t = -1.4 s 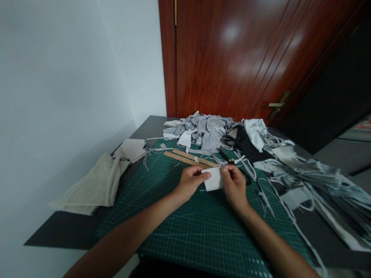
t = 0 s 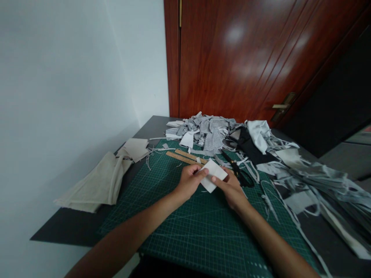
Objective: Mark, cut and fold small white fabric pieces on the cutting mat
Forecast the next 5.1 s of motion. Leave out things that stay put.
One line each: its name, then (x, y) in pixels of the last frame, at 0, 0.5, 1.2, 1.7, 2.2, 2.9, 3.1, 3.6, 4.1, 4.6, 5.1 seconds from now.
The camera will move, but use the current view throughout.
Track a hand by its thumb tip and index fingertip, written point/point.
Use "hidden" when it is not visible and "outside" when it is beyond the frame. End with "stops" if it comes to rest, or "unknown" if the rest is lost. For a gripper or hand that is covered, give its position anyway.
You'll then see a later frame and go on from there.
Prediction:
small white fabric piece: (212, 175) (212, 174) (212, 179) (210, 177) (208, 172) (208, 188) (205, 191) (207, 187) stops
left hand: (209, 169)/(202, 178) (211, 169)/(205, 179) (213, 172)/(211, 178) (213, 171)/(210, 178) (207, 167)/(204, 175) (211, 179)/(208, 187) (212, 184)/(205, 189) (211, 180)/(201, 189) (210, 184)/(204, 193) (214, 178)/(206, 189) (213, 183)/(203, 189)
right hand: (211, 177)/(213, 168) (214, 173)/(213, 170) (221, 169)/(215, 174) (219, 170)/(218, 179) (215, 172)/(215, 176) (217, 186)/(211, 172) (214, 190)/(214, 187) (211, 179)/(214, 181) (210, 180)/(212, 183) (212, 177)/(216, 180) (211, 178)/(211, 174)

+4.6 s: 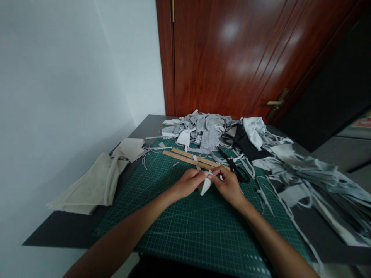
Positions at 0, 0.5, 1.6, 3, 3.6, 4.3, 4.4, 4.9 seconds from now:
small white fabric piece: (206, 184) (205, 184) (208, 174) (203, 167) (200, 174) (199, 173) stops
left hand: (210, 175)/(203, 186) (209, 181)/(200, 186) (208, 177)/(209, 162) (206, 167)/(207, 174) (201, 168)/(202, 174) (199, 166)/(200, 167) (200, 166)/(200, 168) (200, 166)/(202, 170)
right hand: (209, 174)/(212, 177) (207, 175)/(207, 172) (216, 169)/(215, 169) (203, 186)/(199, 180) (208, 173)/(206, 165) (202, 168)/(204, 168) (202, 167)/(204, 169) (204, 167)/(207, 169)

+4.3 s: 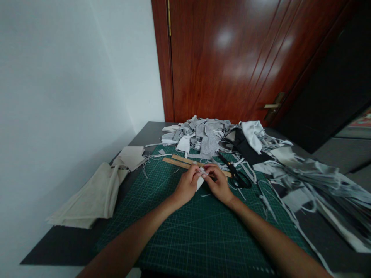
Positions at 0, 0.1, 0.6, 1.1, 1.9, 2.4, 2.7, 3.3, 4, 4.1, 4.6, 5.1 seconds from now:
small white fabric piece: (201, 180) (201, 181) (202, 178) (202, 186) (203, 172) (202, 172) (205, 177) (206, 178) (204, 183) (204, 183) (199, 172) (199, 172)
left hand: (200, 173)/(201, 174) (201, 173)/(202, 175) (201, 173)/(204, 177) (199, 172)/(199, 177) (200, 167)/(196, 172) (199, 168)/(197, 171) (200, 171)/(196, 175) (201, 171)/(198, 176) (206, 175)/(205, 180) (207, 176)/(203, 184) (199, 166)/(197, 175) (198, 168)/(197, 173)
right hand: (204, 175)/(205, 175) (204, 175)/(206, 176) (205, 175)/(208, 177) (203, 176)/(205, 164) (205, 173)/(205, 173) (205, 173)/(207, 175) (212, 168)/(210, 174) (212, 169)/(211, 174) (211, 172)/(208, 175) (210, 171)/(208, 175) (205, 172)/(204, 177) (201, 177)/(200, 170)

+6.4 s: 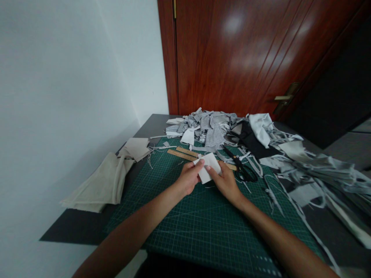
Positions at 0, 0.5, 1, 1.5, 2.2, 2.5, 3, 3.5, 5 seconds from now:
left hand: (206, 158)/(207, 162) (210, 165)/(209, 163) (213, 169)/(213, 169) (211, 167)/(212, 169) (207, 162)/(206, 162) (206, 162)/(206, 162) (205, 160)/(205, 161) (211, 167)/(211, 167) (209, 163)/(210, 165)
right hand: (208, 167)/(209, 167) (210, 165)/(211, 169) (214, 161)/(216, 167) (216, 161)/(216, 167) (209, 165)/(209, 167) (209, 165)/(207, 171) (211, 163)/(211, 173) (214, 161)/(215, 169) (214, 161)/(214, 165)

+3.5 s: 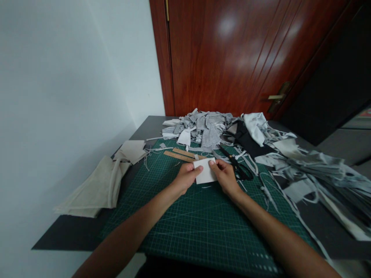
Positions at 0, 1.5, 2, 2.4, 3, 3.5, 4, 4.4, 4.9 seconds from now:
small white fabric piece: (205, 171) (205, 170) (200, 168) (199, 163) (199, 163) (200, 166) (207, 177) stops
left hand: (206, 167)/(207, 167) (205, 163)/(206, 165) (203, 163)/(204, 166) (200, 161)/(201, 165) (203, 163)/(204, 166) (203, 162)/(203, 169) (211, 170)/(207, 180) (209, 170)/(205, 181) (207, 165)/(206, 172)
right hand: (210, 162)/(211, 169) (210, 161)/(210, 165) (209, 170)/(204, 169) (205, 175)/(196, 170) (205, 176)/(197, 173) (200, 179)/(199, 177) (207, 167)/(206, 168) stops

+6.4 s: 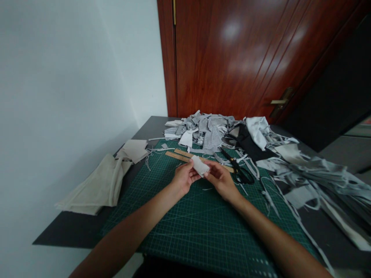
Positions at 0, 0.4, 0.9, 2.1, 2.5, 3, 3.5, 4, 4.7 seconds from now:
small white fabric piece: (200, 166) (199, 167) (208, 169) (204, 174) (205, 167) (207, 168) (204, 175) stops
left hand: (193, 159)/(196, 162) (193, 159)/(196, 161) (202, 161)/(202, 162) (203, 166)/(205, 167) (200, 166)/(206, 167) (203, 170)/(209, 173) (204, 169)/(206, 170) (206, 169)/(207, 168) (204, 166)/(203, 167)
right hand: (204, 173)/(203, 164) (206, 174)/(201, 165) (208, 169)/(206, 169) (206, 170)/(202, 172) (207, 172)/(207, 165) (207, 172)/(205, 169) (208, 168)/(209, 172) (209, 170)/(208, 174) (205, 169)/(206, 169)

